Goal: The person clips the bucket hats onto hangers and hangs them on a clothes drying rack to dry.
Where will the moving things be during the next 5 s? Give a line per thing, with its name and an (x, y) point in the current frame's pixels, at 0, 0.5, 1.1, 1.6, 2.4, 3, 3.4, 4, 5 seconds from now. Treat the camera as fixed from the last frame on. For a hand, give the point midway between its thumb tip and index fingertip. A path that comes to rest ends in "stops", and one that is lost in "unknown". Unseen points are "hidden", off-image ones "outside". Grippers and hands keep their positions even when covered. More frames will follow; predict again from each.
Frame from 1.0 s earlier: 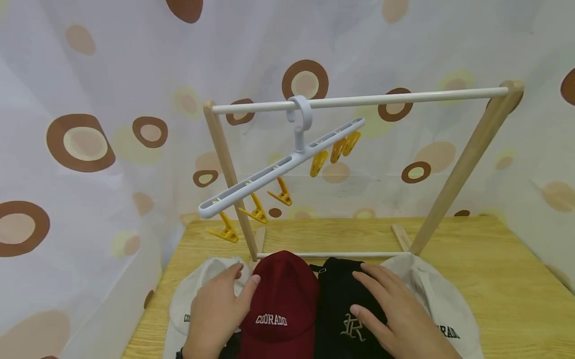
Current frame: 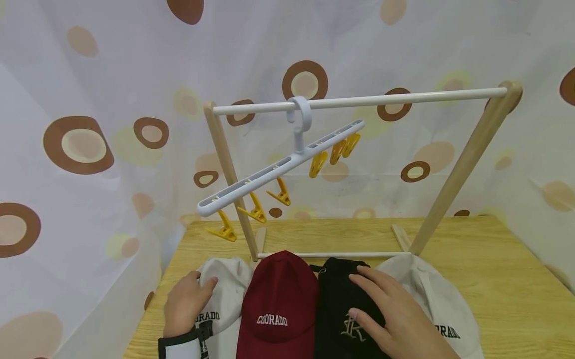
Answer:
off-white Colorado cap: (214, 303) (217, 301) (214, 302) (215, 300) (171, 290) hidden hidden hidden (138, 275)
left hand: (218, 276) (216, 281) (213, 283) (212, 278) (202, 256) (207, 254) (204, 255) (202, 256) (217, 255)
right hand: (351, 288) (351, 290) (350, 291) (350, 292) (344, 293) (318, 294) (278, 270) (250, 241) (217, 206)

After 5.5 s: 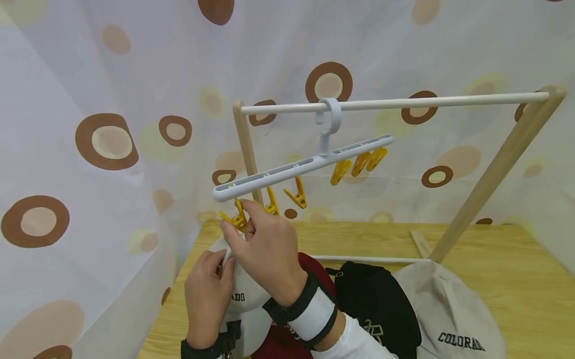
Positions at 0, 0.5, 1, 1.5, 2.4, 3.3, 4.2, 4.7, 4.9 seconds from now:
off-white Colorado cap: (243, 290) (246, 292) (248, 294) (250, 291) (257, 288) (268, 283) (272, 283) stops
white hanger with yellow clips: (322, 160) (322, 160) (327, 159) (329, 158) (336, 157) (335, 157) (333, 158) stops
left hand: (240, 254) (242, 255) (244, 260) (249, 256) (254, 252) (262, 241) (265, 240) (260, 231) (261, 228)
right hand: (240, 212) (243, 214) (246, 203) (245, 197) (252, 214) (255, 214) (257, 211) stops

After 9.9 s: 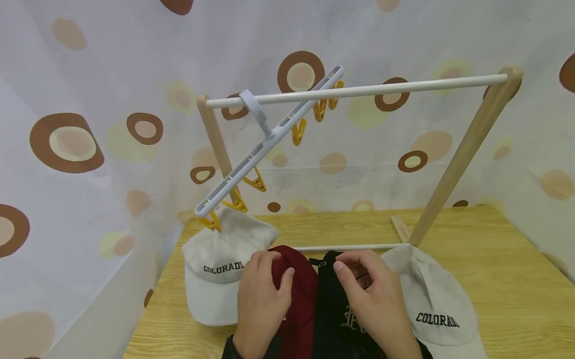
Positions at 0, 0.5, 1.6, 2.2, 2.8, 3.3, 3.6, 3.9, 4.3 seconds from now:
dark red Colorado cap: (300, 299) (300, 299) (292, 297) (292, 298) (294, 291) (306, 285) (318, 279) (321, 267) (320, 259)
left hand: (292, 259) (296, 260) (283, 274) (281, 280) (283, 274) (291, 266) (302, 254) (301, 243) (302, 233)

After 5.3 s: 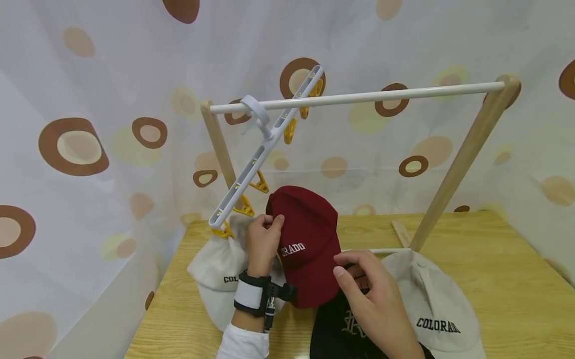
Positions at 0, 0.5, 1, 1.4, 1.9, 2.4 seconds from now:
dark red Colorado cap: (305, 242) (297, 245) (292, 252) (293, 255) (287, 261) (285, 261)
left hand: (288, 218) (279, 219) stops
right hand: (339, 260) (313, 234) (288, 193) (277, 188) (260, 181) (255, 181)

